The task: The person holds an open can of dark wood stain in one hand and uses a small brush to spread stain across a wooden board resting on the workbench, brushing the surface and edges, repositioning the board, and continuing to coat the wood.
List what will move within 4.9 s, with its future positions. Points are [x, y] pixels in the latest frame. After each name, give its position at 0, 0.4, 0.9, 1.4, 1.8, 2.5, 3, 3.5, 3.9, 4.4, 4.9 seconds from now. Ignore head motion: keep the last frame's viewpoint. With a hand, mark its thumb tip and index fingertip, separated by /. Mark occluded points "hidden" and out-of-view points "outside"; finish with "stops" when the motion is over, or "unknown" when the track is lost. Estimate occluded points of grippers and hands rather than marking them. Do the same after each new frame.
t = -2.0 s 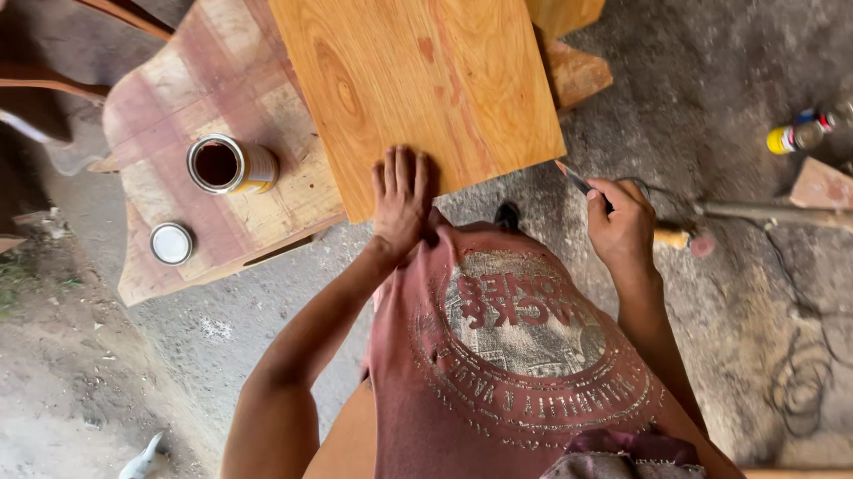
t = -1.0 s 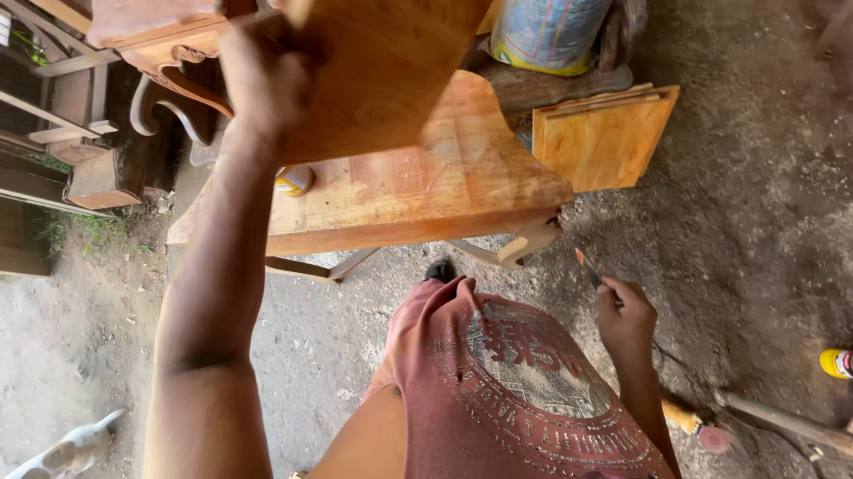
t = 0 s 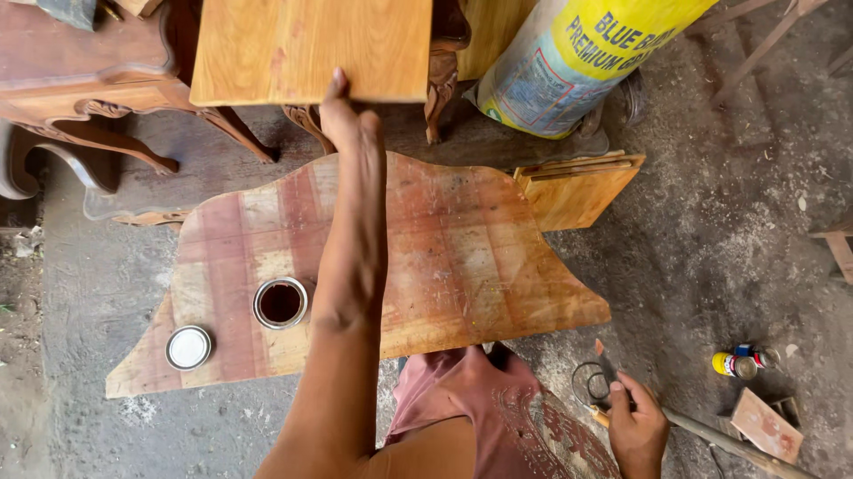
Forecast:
wooden board: [576, 198] [576, 198] [576, 198] [576, 198] [580, 202] [641, 215] [636, 239] [502, 269] [502, 274] [497, 273] [495, 274]
small knife-like applicator: [606, 366] [608, 363] [610, 353] [660, 325] [701, 383] [707, 356] [739, 327] [568, 325] [492, 333] [426, 302] [423, 315]
left hand: [332, 65]/[335, 58] [389, 77]/[402, 95] [511, 250]/[507, 242] [587, 228]/[578, 197] [556, 203]/[550, 172] [622, 214]/[620, 209] [538, 263]/[535, 260] [386, 334]/[371, 333] [438, 369]/[414, 367] [446, 368]/[429, 383] [449, 368]/[433, 382]
right hand: [615, 385]/[617, 375] [617, 378]/[623, 368] [620, 368]/[622, 356] [672, 333]/[671, 325] [713, 393]/[707, 386] [717, 367]/[714, 362] [742, 345]/[739, 336] [582, 335]/[580, 328] [507, 337]/[498, 327] [446, 310]/[433, 299] [444, 317]/[428, 312]

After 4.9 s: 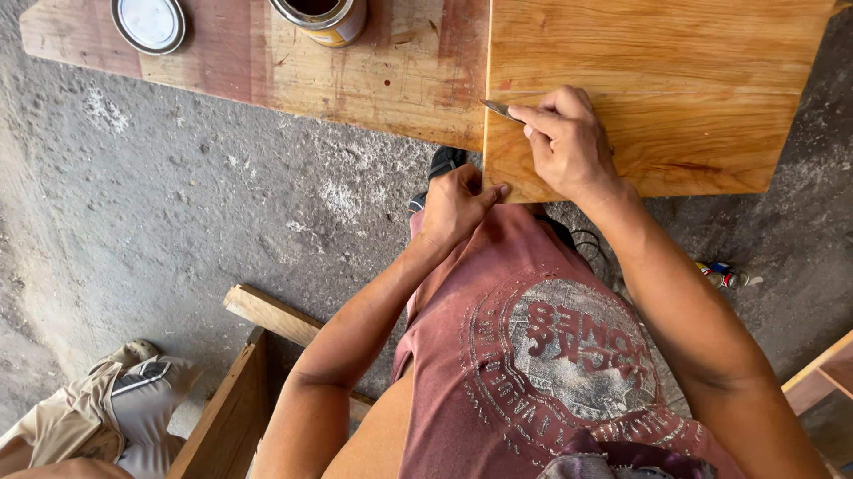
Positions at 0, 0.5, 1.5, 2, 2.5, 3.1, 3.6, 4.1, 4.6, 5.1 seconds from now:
wooden board: [646, 87] [663, 91] [641, 117] [626, 116] [581, 108] stops
open can of wood stain: [321, 17] [321, 17] [321, 17] [321, 17] [321, 17] [321, 17] [433, 110] [481, 164] [432, 90] [433, 88]
small knife-like applicator: [505, 112] [523, 130] [516, 141] [503, 116] [520, 173] [554, 180] [593, 188] [548, 216] [517, 236] [518, 203]
left hand: [504, 188]/[477, 198] [512, 189]/[484, 191] [497, 186]/[470, 188] [503, 179]/[477, 181] [460, 168]/[453, 163] [355, 19]/outside [433, 135]/[390, 66] [468, 189]/[472, 111] [425, 130]/[422, 42] [435, 132]/[427, 47]
right hand: [530, 125]/[514, 110] [550, 141]/[537, 128] [542, 159]/[530, 140] [525, 131]/[508, 115] [548, 179]/[527, 169] [559, 197]/[542, 183] [620, 211]/[614, 183] [483, 177]/[496, 161] [516, 263]/[530, 241] [513, 227]/[522, 211]

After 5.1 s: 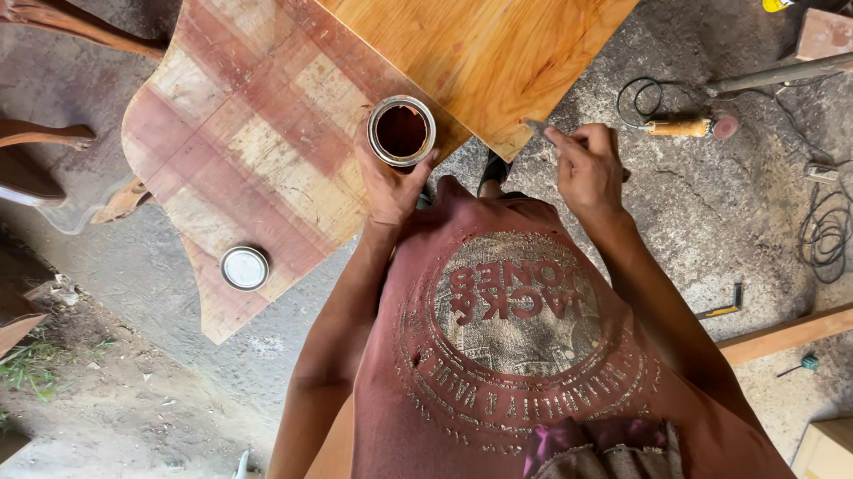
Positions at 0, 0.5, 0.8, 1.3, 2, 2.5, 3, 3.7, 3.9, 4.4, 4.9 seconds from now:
open can of wood stain: [401, 132] [402, 133] [403, 133] [405, 133] [470, 121] [398, 60] [374, 59] [376, 49] [375, 51] [378, 47] [380, 43]
small knife-like applicator: [541, 129] [534, 127] [524, 135] [552, 110] [602, 36] outside outside outside outside outside outside
left hand: [434, 153]/[372, 114] [435, 156]/[375, 117] [436, 155]/[373, 116] [436, 150]/[374, 112] [459, 149]/[428, 93] [416, 85]/[328, 81] [383, 70]/[296, 86] [396, 66]/[310, 79] [394, 67]/[317, 79] [398, 66]/[325, 75] [398, 62]/[324, 72]
right hand: [558, 147]/[551, 130] [551, 153]/[542, 132] [545, 157]/[530, 136] [570, 137]/[561, 116] [480, 146]/[476, 132] outside outside [540, 93]/[523, 65] outside outside outside

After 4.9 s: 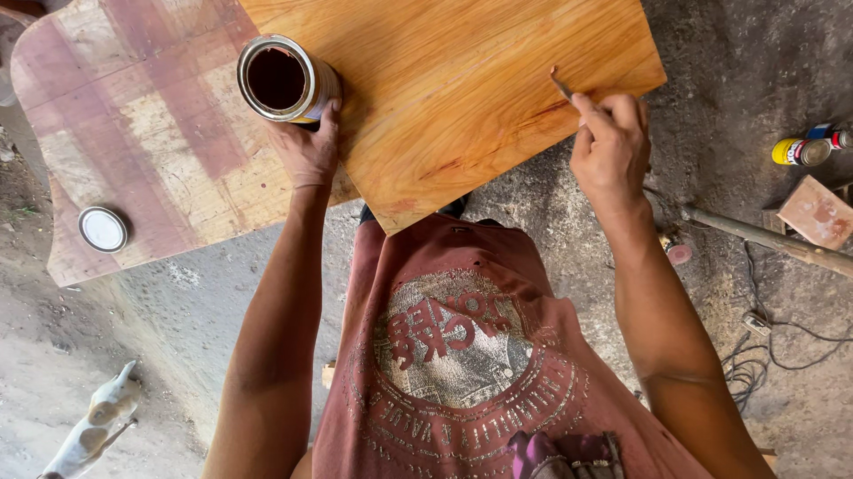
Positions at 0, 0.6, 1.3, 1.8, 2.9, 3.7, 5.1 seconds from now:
small knife-like applicator: [564, 88] [561, 82] [541, 104] [513, 61] [476, 69] [519, 51] [511, 59]
right hand: [588, 117]/[582, 97] [581, 110]/[572, 87] [574, 120]/[565, 100] [528, 77]/[523, 50] [471, 101]/[465, 61] [522, 89]/[527, 41] [521, 79]/[511, 53]

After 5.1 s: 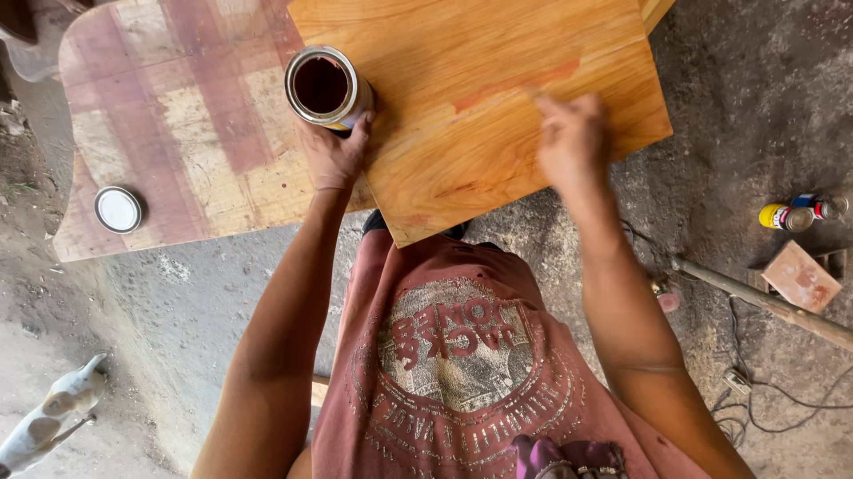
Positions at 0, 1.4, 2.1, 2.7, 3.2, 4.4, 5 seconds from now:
open can of wood stain: [328, 89] [324, 89] [321, 89] [321, 89] [325, 86] [325, 81] [332, 70]
small knife-like applicator: [536, 94] [620, 75] [557, 74] [630, 56] [587, 80] [668, 58] [583, 178]
left hand: [375, 101]/[295, 65] [371, 96]/[293, 65] [370, 97]/[287, 67] [371, 99]/[288, 67] [373, 96]/[281, 64] [375, 92]/[283, 56] [375, 87]/[296, 46]
right hand: [543, 113]/[536, 89] [622, 88]/[625, 60] [565, 88]/[562, 53] [632, 68]/[628, 34] [609, 77]/[593, 59] [675, 56]/[655, 39] [567, 204]/[560, 185]

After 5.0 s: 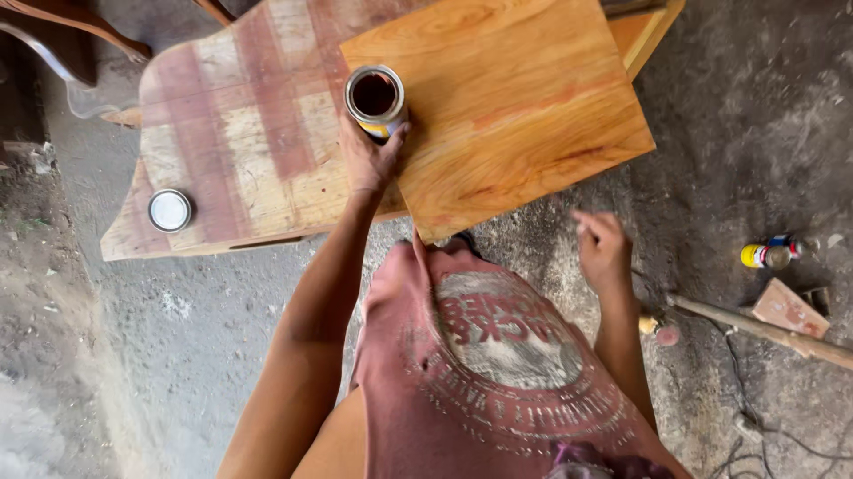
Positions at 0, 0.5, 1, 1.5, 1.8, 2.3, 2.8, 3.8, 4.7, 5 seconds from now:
open can of wood stain: [376, 100] [295, 172] [316, 168] [376, 220] [399, 222] [323, 163] [312, 158] [323, 158] stops
small knife-like applicator: [592, 198] [547, 267] [455, 219] [419, 225] [451, 199] [500, 159] [506, 99] [375, 74] [374, 84] [381, 71]
left hand: [411, 115]/[347, 79] [329, 194]/[270, 168] [341, 191]/[282, 161] [383, 244]/[345, 199] [403, 253]/[377, 197] [350, 180]/[289, 160] [353, 160]/[286, 174] [359, 166]/[298, 173] stops
right hand: [579, 221]/[572, 204] [563, 281]/[558, 266] [484, 238]/[469, 215] [450, 232]/[446, 214] [410, 228]/[407, 219] [525, 175]/[524, 158] [525, 103]/[520, 95] [406, 68]/[384, 66] [404, 74]/[384, 74] [411, 72]/[390, 70]

